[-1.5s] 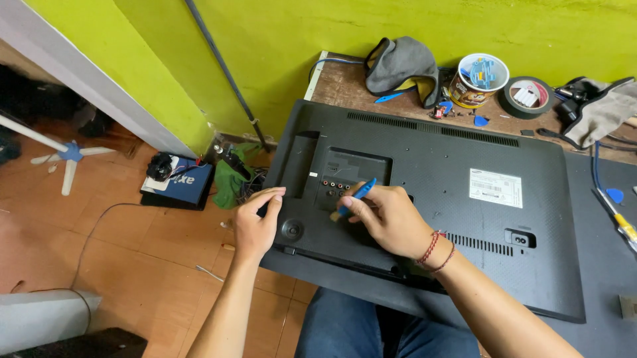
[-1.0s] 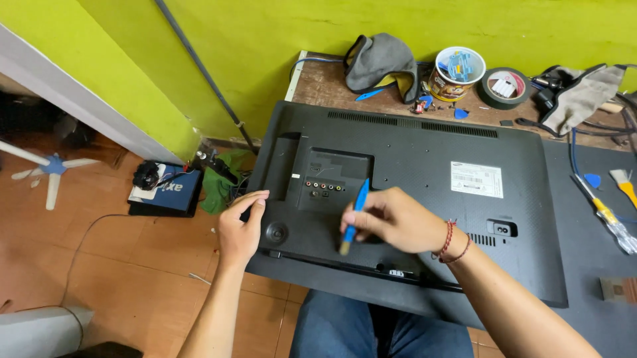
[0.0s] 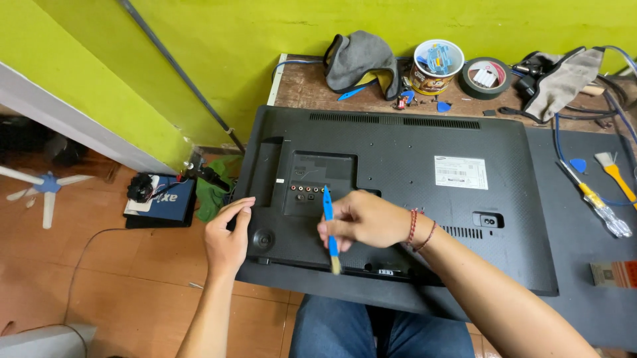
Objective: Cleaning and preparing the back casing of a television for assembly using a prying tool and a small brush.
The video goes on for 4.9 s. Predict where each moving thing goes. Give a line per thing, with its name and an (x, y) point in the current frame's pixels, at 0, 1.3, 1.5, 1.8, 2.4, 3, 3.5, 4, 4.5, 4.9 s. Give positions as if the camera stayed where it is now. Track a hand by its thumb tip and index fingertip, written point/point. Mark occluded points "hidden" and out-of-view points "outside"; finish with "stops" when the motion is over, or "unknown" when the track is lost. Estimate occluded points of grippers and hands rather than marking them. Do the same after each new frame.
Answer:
small blue-handled brush: (330, 229) (314, 153) (300, 164) (320, 137) (309, 138) (311, 137) (312, 134) (305, 142) (308, 144) (312, 148)
left hand: (246, 208)/(255, 204) (267, 157)/(270, 150) (269, 156)/(273, 155) (272, 156)/(275, 156) (273, 154)/(277, 160) (284, 163)/(278, 158) stops
right hand: (319, 228)/(320, 235) (301, 158)/(298, 154) (290, 165)/(288, 164) (315, 147)/(325, 150) (296, 142)/(295, 145) (301, 137)/(302, 144) (303, 134)/(302, 140) (295, 141)/(296, 147) (301, 145)/(300, 147) (300, 158)/(298, 151)

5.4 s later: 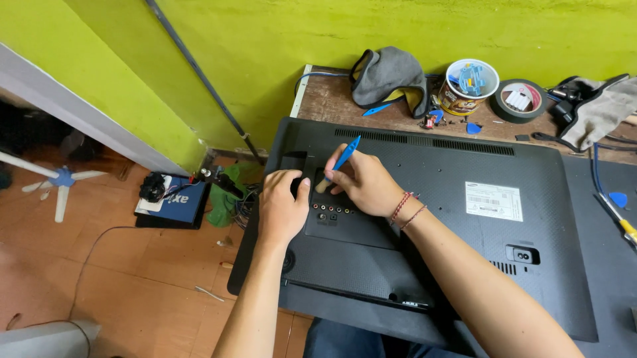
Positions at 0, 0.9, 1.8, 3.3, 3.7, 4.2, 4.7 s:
small blue-handled brush: (339, 163) (315, 181) (324, 165) (326, 181) (334, 189) (341, 201) (327, 197)
left hand: (306, 181)/(301, 175) (306, 183)/(301, 178) (301, 177)/(302, 175) (294, 168)/(300, 179) stops
right hand: (329, 175)/(326, 171) (314, 188)/(316, 186) (315, 182)/(318, 177) (311, 197)/(312, 191) (325, 206)/(324, 204) (333, 216)/(340, 212) (320, 216)/(325, 213)

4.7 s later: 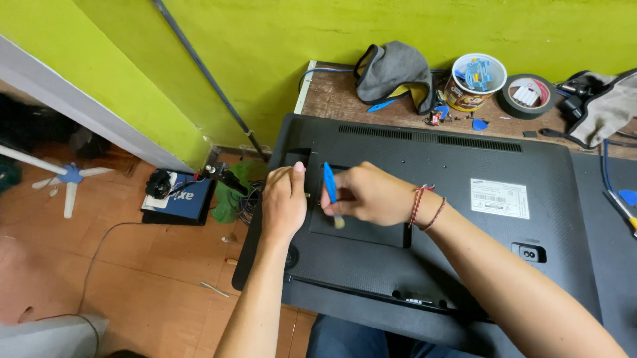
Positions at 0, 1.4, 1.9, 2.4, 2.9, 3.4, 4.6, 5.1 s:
small blue-handled brush: (331, 193) (335, 190) (368, 178) (351, 192) (366, 168) (371, 174) (353, 180) (352, 185)
left hand: (299, 165)/(305, 175) (299, 165)/(304, 174) (317, 178)/(306, 173) stops
right hand: (324, 212)/(329, 209) (321, 204)/(327, 202) (350, 188)/(348, 179) (340, 200)/(333, 189) (354, 177)/(351, 174) (356, 184)/(356, 189) (346, 191)/(344, 187) (346, 191)/(341, 183)

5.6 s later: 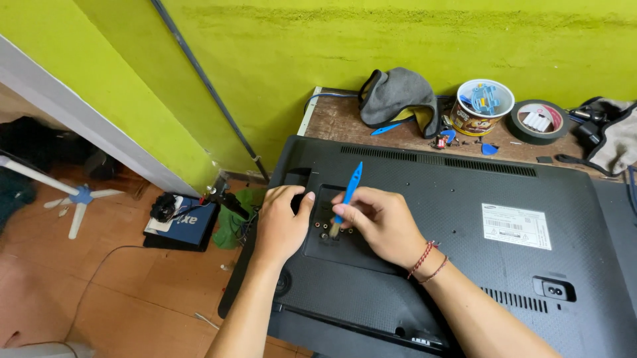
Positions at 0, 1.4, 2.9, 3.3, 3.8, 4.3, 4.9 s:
small blue-handled brush: (346, 199) (340, 205) (333, 213) (355, 184) (352, 175) (348, 175) (360, 175)
left hand: (312, 194)/(305, 192) (312, 194)/(306, 193) (298, 183)/(305, 195) (298, 185)/(304, 195) (302, 195)/(306, 190) stops
right hand: (338, 209)/(336, 207) (329, 215)/(325, 212) (323, 227)/(317, 219) (346, 191)/(340, 182) (347, 183)/(345, 173) (349, 184)/(365, 184) (366, 186)/(379, 187)

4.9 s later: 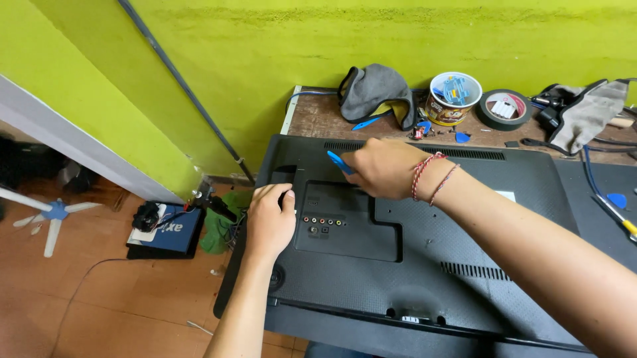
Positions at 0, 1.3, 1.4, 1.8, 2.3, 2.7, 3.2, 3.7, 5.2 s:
small blue-handled brush: (343, 167) (326, 159) (314, 164) (306, 163) (304, 170) (345, 182) (332, 184) (322, 175) (339, 187)
right hand: (350, 178)/(362, 178) (329, 171)/(343, 172) (311, 171)/(322, 174) (310, 175)/(326, 175) (304, 185)/(315, 187) (344, 182)/(355, 183) (343, 195)/(357, 194) (332, 184)/(348, 183) (339, 194)/(353, 196)

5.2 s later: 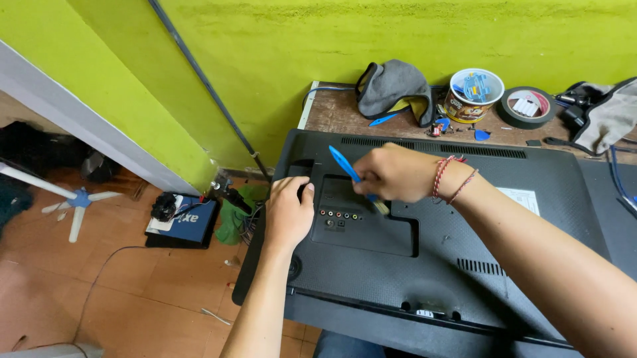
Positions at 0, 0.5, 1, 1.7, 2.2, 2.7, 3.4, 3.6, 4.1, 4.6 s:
small blue-handled brush: (357, 180) (371, 194) (367, 192) (392, 204) (388, 209) (373, 196) (375, 207) (362, 171) (362, 177) (342, 201)
right hand: (357, 187)/(371, 189) (369, 202)/(384, 205) (369, 207)/(384, 212) (391, 213)/(407, 217) (394, 221)/(405, 226) (370, 205)/(374, 209) (373, 213)/(383, 216) (354, 187)/(364, 191) (360, 193)/(370, 194) (337, 216)/(343, 221)

